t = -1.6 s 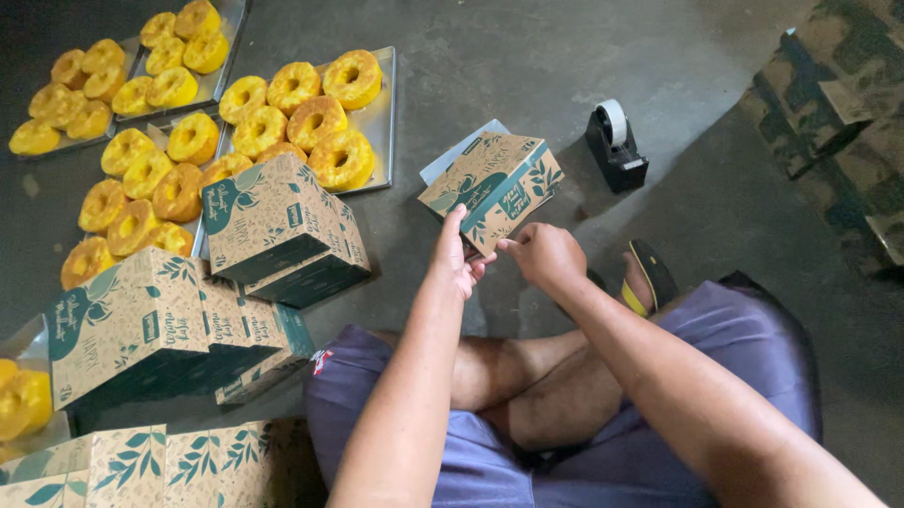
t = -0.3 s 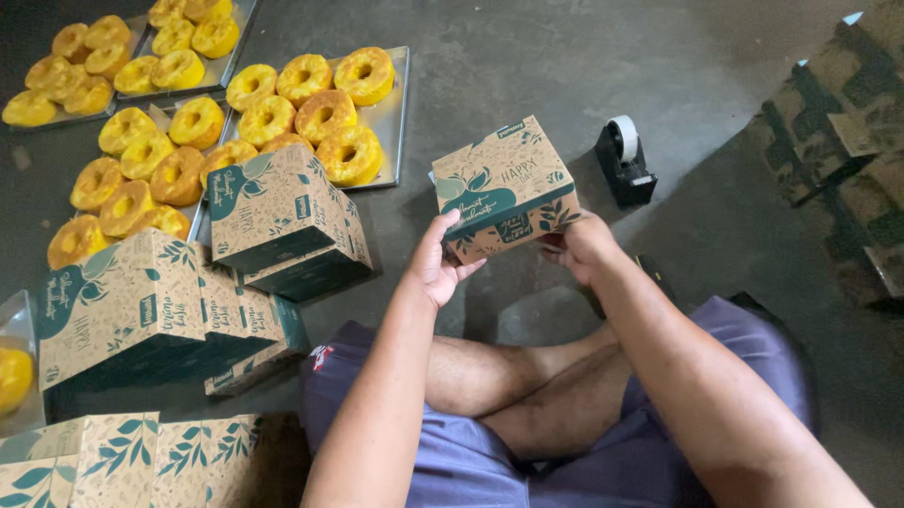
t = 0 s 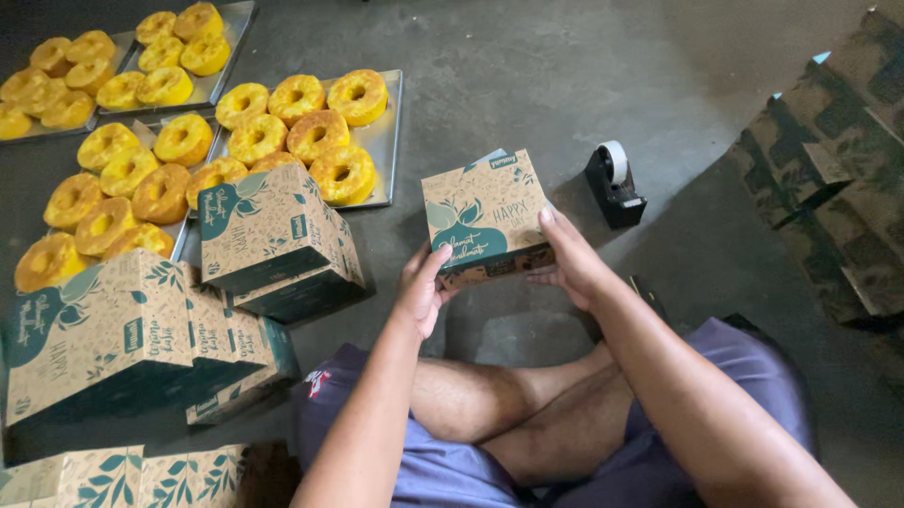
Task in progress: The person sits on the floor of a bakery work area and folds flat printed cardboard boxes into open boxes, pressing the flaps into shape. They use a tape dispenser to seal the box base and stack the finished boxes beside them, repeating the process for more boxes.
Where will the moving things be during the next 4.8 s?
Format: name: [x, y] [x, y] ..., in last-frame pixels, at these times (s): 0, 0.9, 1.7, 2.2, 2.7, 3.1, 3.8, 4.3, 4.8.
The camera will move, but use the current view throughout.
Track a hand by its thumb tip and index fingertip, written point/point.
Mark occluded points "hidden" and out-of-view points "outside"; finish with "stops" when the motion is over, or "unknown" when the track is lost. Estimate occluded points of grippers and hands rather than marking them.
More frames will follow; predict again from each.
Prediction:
brown and teal printed cardboard box: [487, 216] [493, 208] [513, 219] [536, 201] [701, 176] [777, 198] [749, 226] [773, 258] [777, 295]
square metal baking tin: [490, 157] [490, 157] [490, 157] [490, 157] [490, 157] [490, 157] [490, 157] [490, 157] [513, 188]
left hand: [445, 249]/[445, 232] [461, 244]/[446, 218] [461, 244]/[461, 220] [484, 219]/[481, 187] [628, 148]/[642, 134] [700, 173]/[689, 162] [704, 264]/[671, 215] [631, 249]/[621, 222] [524, 262]/[517, 234]
right hand: [549, 214]/[533, 209] [545, 233]/[544, 203] [557, 208]/[553, 192] [584, 193]/[584, 166] [767, 184]/[775, 156] [823, 231]/[855, 233] [762, 264]/[818, 239] [678, 235]/[696, 211] [684, 249]/[701, 208]

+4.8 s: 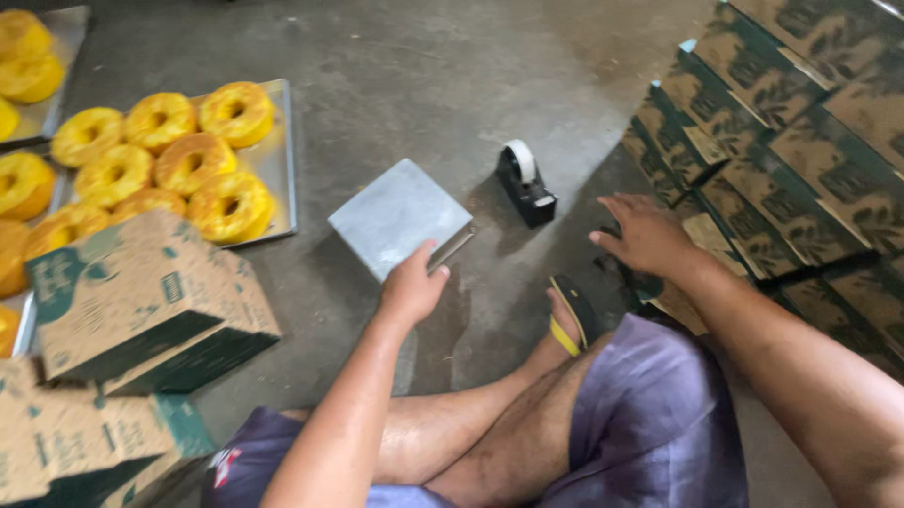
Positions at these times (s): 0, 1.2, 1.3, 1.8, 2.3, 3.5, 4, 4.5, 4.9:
brown and teal printed cardboard box: [120, 295] [120, 295] [120, 295] [120, 295] [144, 274] [206, 273] [302, 256] [351, 219] [365, 205]
square metal baking tin: [401, 219] [372, 259] [371, 258] [383, 262] [391, 308] stops
black tape dispenser: [525, 183] [488, 222] [484, 221] [472, 231] stops
left hand: [444, 274]/[433, 245] [363, 298]/[355, 303] [358, 313]/[356, 303] [375, 307]/[342, 287] [208, 296]/[185, 314] [115, 314]/[90, 318] [253, 312]/[230, 305] [303, 289]/[254, 258] [318, 275]/[266, 237]
right hand: [592, 238]/[602, 196] [501, 250]/[521, 226] [501, 248]/[522, 205] [441, 288]/[457, 258] [456, 270]/[466, 230] [226, 308]/[277, 262] [336, 267]/[337, 248] [403, 231]/[397, 214] [420, 229]/[411, 206]

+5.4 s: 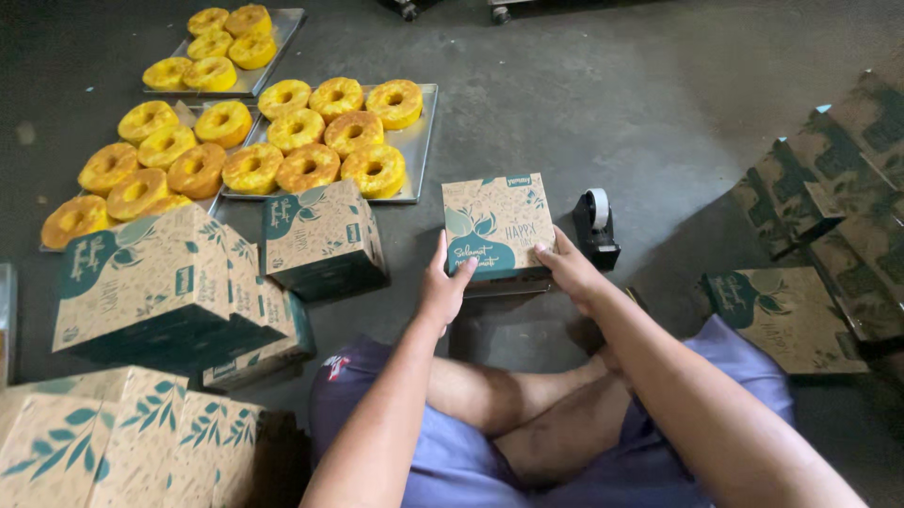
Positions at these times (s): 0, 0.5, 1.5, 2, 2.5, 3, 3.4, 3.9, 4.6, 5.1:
brown and teal printed cardboard box: [499, 226] [505, 237] [498, 231] [499, 232] [500, 233] [499, 235] [494, 231] [487, 243] stops
black tape dispenser: [596, 229] [596, 229] [596, 229] [601, 230] [587, 237] stops
tall stack of printed cardboard boxes: [141, 444] [141, 444] [141, 444] [141, 444] [141, 444] [141, 444] [141, 444] [141, 444] [63, 468] [102, 444]
left hand: [475, 262]/[443, 232] [474, 266]/[454, 245] [499, 281]/[506, 253] [496, 279]/[503, 257] [497, 281]/[504, 256] [491, 275]/[470, 243] [454, 267]/[413, 233] [317, 390]/[296, 354] outside outside
right hand: [533, 245]/[532, 226] [535, 255]/[542, 241] [543, 277]/[544, 237] [595, 246]/[640, 233] [584, 263]/[611, 248] [527, 261]/[541, 231] [531, 250]/[547, 215] [393, 277]/[390, 233] [107, 380]/[116, 318] [116, 354]/[113, 333]

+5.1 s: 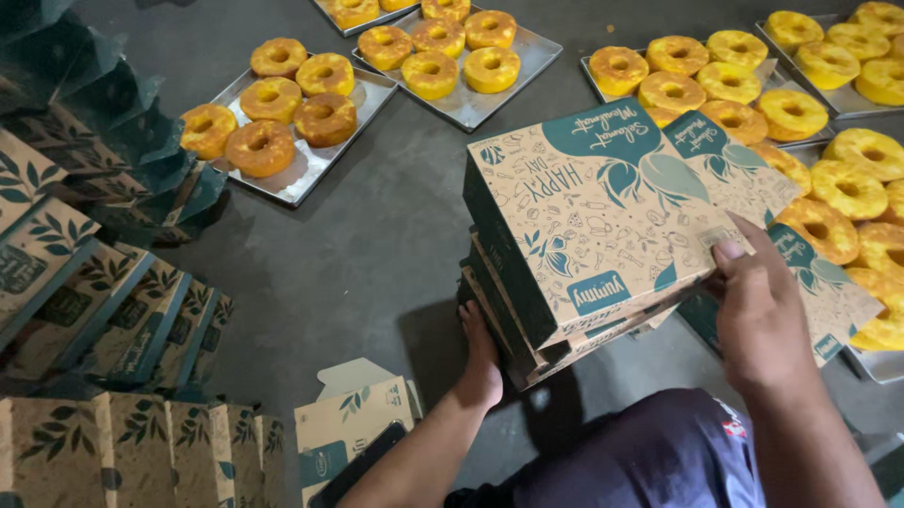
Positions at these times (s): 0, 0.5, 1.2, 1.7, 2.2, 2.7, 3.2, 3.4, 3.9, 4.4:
tall stack of printed cardboard boxes: [586, 247] [611, 232] [626, 232] [594, 236] [554, 239] [516, 229] [507, 203] stops
left hand: [466, 305]/[468, 301] [466, 273]/[466, 274] [478, 271]/[530, 253] [491, 269]/[543, 252] [500, 300]/[514, 287] [510, 331]/[499, 327] [768, 322]/[724, 261] [838, 300]/[782, 238] outside/[882, 376] outside
right hand: [732, 247]/[717, 218] [761, 229]/[719, 198] [635, 291]/[604, 293] [715, 317]/[702, 318] [714, 297]/[683, 301] [703, 297]/[680, 299] [850, 297]/[846, 288] outside outside outside

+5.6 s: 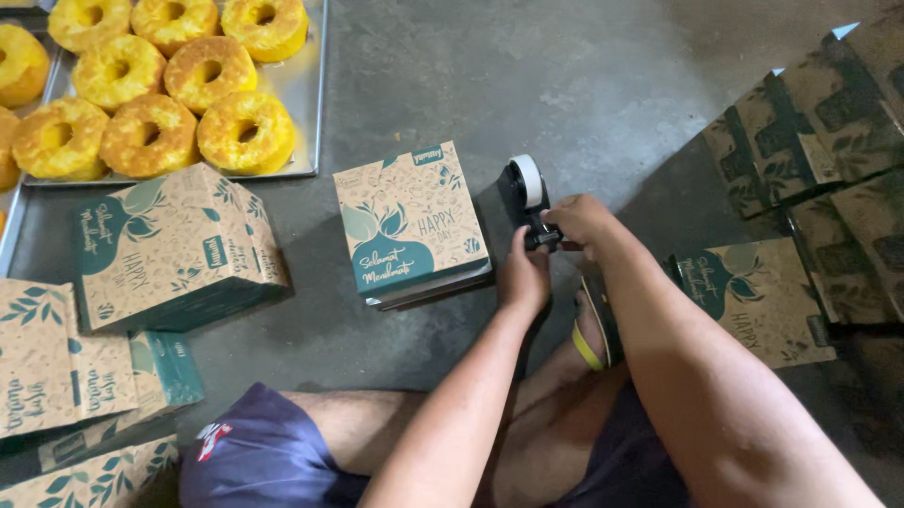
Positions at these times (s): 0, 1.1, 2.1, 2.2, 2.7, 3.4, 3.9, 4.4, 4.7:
black tape dispenser: [528, 202] [555, 181] [555, 181] [554, 181] [564, 171] [560, 179] stops
strip of clear tape: hidden hidden hidden hidden [586, 241] [478, 260] [477, 259] [480, 252] [481, 253]
left hand: [547, 247]/[527, 224] [565, 232]/[554, 208] [583, 227]/[556, 206] [575, 232]/[554, 206] [589, 221]/[573, 199] [465, 229]/[465, 227] [470, 237]/[434, 193] [396, 240]/[333, 242] [394, 246]/[368, 256]
right hand: [537, 208]/[540, 218] [594, 247]/[595, 261] [569, 259]/[574, 269] [566, 262]/[570, 271] [593, 256]/[604, 263] [481, 282]/[482, 290] [476, 280]/[480, 289] [475, 277]/[476, 269] [474, 285]/[477, 235]

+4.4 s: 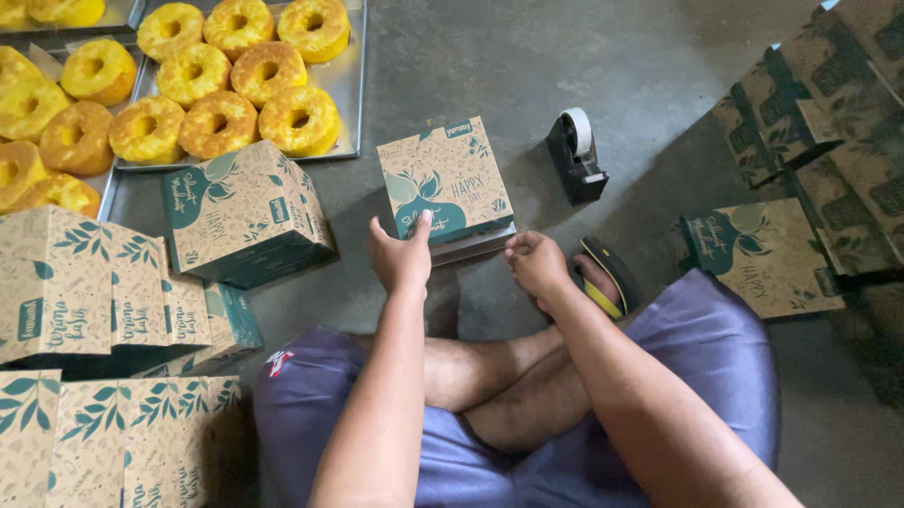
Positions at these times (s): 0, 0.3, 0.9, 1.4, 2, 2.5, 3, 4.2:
brown and teal printed cardboard box: [445, 182] [445, 187] [449, 208] [452, 202] [454, 203] [454, 204] [452, 196] [436, 164]
strip of clear tape: [504, 226] [505, 226] [510, 239] [511, 218] [520, 214] [514, 212] hidden hidden
left hand: [429, 212]/[373, 216] [427, 217]/[403, 230] [417, 229]/[406, 242] [408, 201]/[417, 215] [407, 204]/[419, 222] [412, 212]/[425, 228] [422, 220]/[415, 227] [592, 209]/[584, 184]
right hand: [500, 248]/[500, 242] [498, 256]/[501, 211] [507, 272]/[511, 231] [509, 248]/[514, 217] [542, 243]/[541, 236] [513, 244]/[506, 235] [523, 193]/[495, 216] [597, 175]/[599, 188]

